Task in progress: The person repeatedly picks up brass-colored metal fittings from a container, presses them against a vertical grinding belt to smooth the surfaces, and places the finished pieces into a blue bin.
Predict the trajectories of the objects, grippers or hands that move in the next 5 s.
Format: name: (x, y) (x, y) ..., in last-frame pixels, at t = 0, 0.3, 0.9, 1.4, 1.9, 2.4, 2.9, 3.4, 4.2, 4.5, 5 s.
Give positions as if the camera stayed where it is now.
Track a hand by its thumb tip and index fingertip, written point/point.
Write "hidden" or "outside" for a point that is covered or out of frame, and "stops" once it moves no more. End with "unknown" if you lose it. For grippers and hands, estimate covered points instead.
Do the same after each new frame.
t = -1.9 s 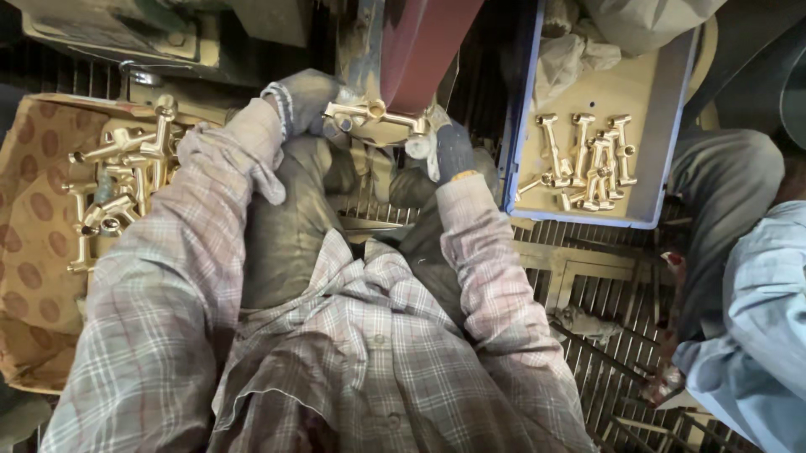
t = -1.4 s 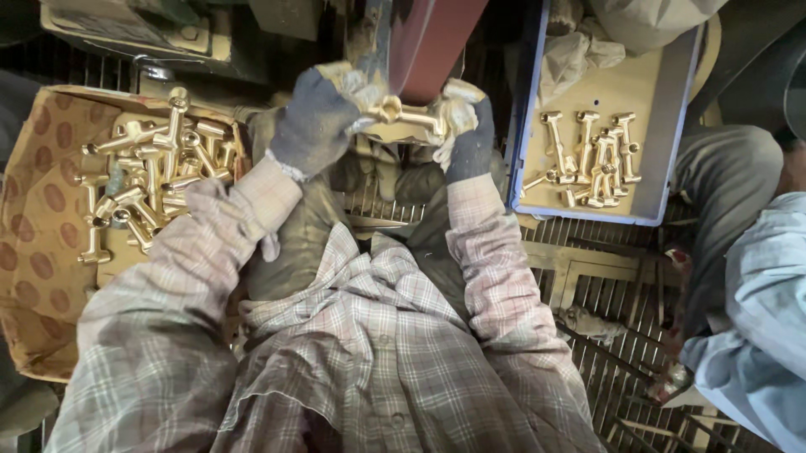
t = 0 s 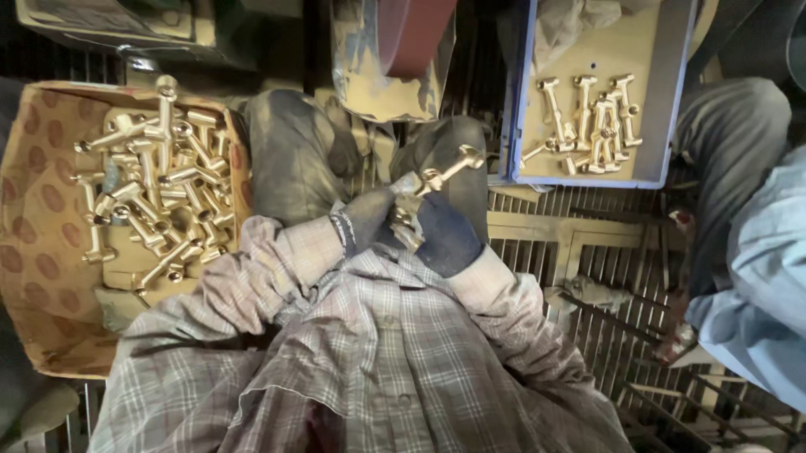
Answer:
brass T-shaped pipe fitting: (438, 177) (430, 185) (406, 160) (375, 84) (374, 115) (378, 90) (376, 113) (375, 82) (372, 91) (379, 89) (376, 97)
left hand: (407, 187)/(416, 204) (409, 201)/(414, 193) (378, 174)/(381, 140) (350, 101)/(341, 82) (339, 107)/(350, 103) (346, 103)/(349, 83) (343, 120)/(349, 94) (352, 87)/(350, 66) (345, 96)/(352, 77) (352, 89)/(357, 66) (343, 88)/(349, 87)
right hand: (397, 227)/(392, 198) (482, 196)/(497, 176) (466, 144)/(453, 118) (435, 85)/(425, 77) (424, 110)/(430, 91) (441, 90)/(428, 84) (438, 101)/(424, 88) (434, 75)/(431, 66) (432, 88)/(425, 78) (435, 85)/(430, 66) (425, 96)/(415, 92)

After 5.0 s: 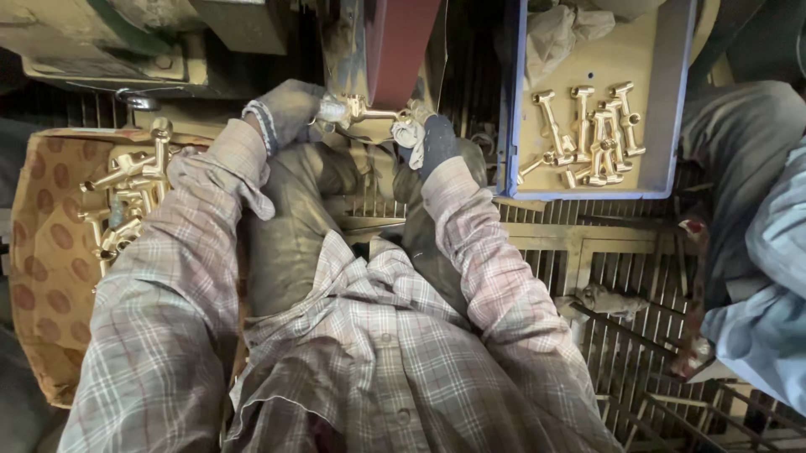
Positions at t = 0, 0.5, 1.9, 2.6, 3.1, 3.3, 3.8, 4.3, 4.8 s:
brass T-shaped pipe fitting: (371, 113) (379, 118) (376, 97) (370, 106) (377, 126) (388, 122) (374, 114) (385, 104) (376, 111)
left hand: (338, 107)/(345, 106) (337, 127)/(336, 111) (340, 106)/(349, 77) (350, 117)/(345, 98) (347, 120)/(347, 105) (352, 127)/(353, 112) (340, 124)/(339, 103) (352, 115)/(343, 99) (338, 112)/(349, 100)
right hand: (420, 109)/(411, 106) (443, 97)/(433, 80) (426, 94)/(432, 74) (424, 102)/(422, 82) (436, 94)/(425, 97) (441, 91)/(434, 84) (434, 90)/(420, 91) (433, 111)/(435, 89) (428, 112)/(419, 103)

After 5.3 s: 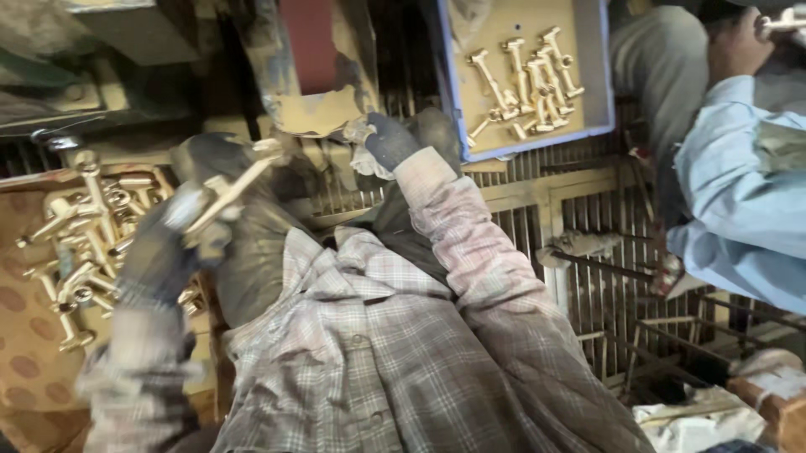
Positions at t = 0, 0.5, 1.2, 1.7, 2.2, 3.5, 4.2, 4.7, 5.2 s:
brass T-shaped pipe fitting: (519, 72) (519, 72) (519, 72) hidden hidden (496, 105) (356, 144) (377, 167) (379, 177)
left hand: (189, 195)/(211, 191) (145, 267)/(118, 255) (373, 163)/(380, 164) (372, 162)/(380, 162) (382, 151)/(386, 162) (392, 184)/(362, 146) (365, 181)/(365, 171) (379, 200)/(398, 203) (374, 210)/(363, 197)
right hand: (358, 132)/(356, 128) (365, 128)/(360, 117) (523, 126)/(524, 119) (527, 39)/(543, 36) (536, 108)/(546, 102) (510, 100)/(515, 89) (470, 133)/(491, 106) (468, 131)/(466, 119) (407, 137)/(394, 126)

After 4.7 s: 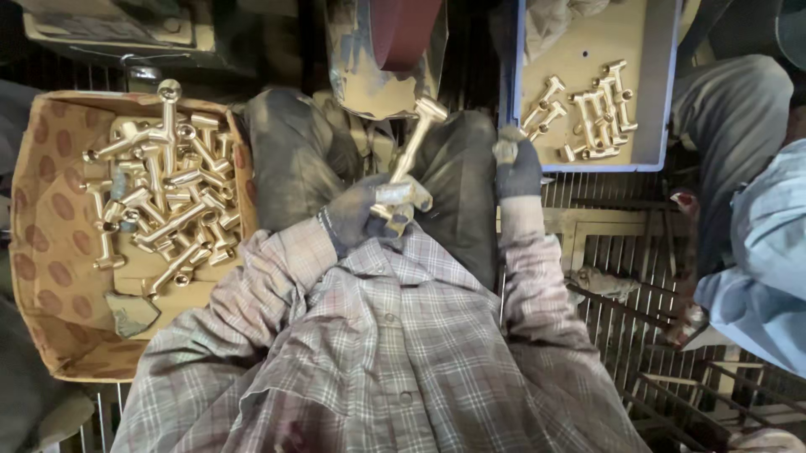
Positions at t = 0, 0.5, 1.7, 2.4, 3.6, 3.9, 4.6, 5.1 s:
brass T-shaped pipe fitting: (408, 154) (410, 163) (370, 115) (373, 76) (374, 72) (366, 85) (371, 73) (387, 92)
left hand: (404, 185)/(421, 193) (397, 194)/(389, 179) (340, 109)/(347, 107) (340, 84)/(342, 75) (340, 71)/(340, 59) (338, 85)/(340, 77) (341, 76)/(339, 67) (341, 99)/(351, 68)
right hand: (505, 140)/(505, 128) (444, 132)/(433, 118) (422, 89)/(413, 85) (427, 75)/(419, 72) (433, 70)/(428, 58) (428, 73)/(419, 68) (427, 82)/(420, 71) (443, 82)/(433, 74)

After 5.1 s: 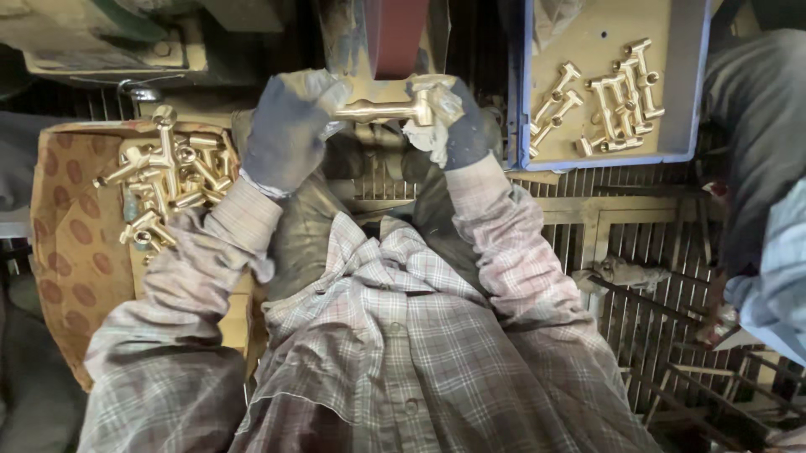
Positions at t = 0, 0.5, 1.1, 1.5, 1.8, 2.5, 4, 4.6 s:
brass T-shaped pipe fitting: (378, 111) (365, 90) (366, 95) (370, 87) (366, 90) (376, 86) (372, 92) (375, 108)
left hand: (333, 121)/(339, 90) (339, 102)/(336, 80) (336, 88)/(339, 86) (341, 94)/(336, 75) (333, 105)/(334, 84) (341, 99)/(335, 87) (344, 105)/(342, 84) (341, 91)/(363, 93)
right hand: (438, 93)/(427, 84) (430, 66)/(423, 57) (427, 92)/(418, 81) (445, 56)/(421, 55) (425, 81)/(418, 76) (437, 61)/(437, 49) (438, 63)/(431, 52) (432, 80)/(426, 78)

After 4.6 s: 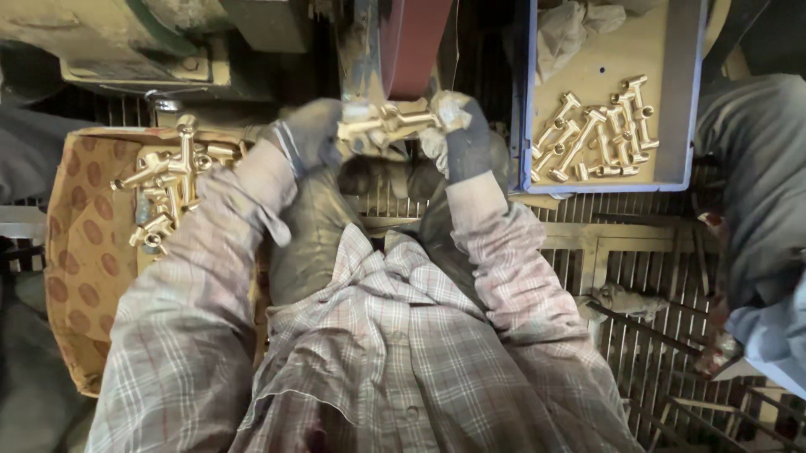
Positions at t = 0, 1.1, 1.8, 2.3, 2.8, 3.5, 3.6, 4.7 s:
brass T-shaped pipe fitting: (390, 122) (446, 190) (388, 117) (381, 112) (380, 127) (373, 111) stops
left hand: (359, 104)/(380, 107) (418, 232)/(430, 219) (368, 128)/(362, 104) (359, 114)/(357, 106) (364, 129)/(357, 100) (350, 121)/(346, 108) (344, 127)/(342, 111) (346, 98)/(358, 97)
right hand: (446, 98)/(440, 97) (512, 192)/(511, 187) (447, 99)/(438, 90) (434, 117)/(429, 107) (441, 115)/(432, 100) (435, 111)/(421, 102) (439, 113)/(425, 102) (434, 105)/(425, 99)

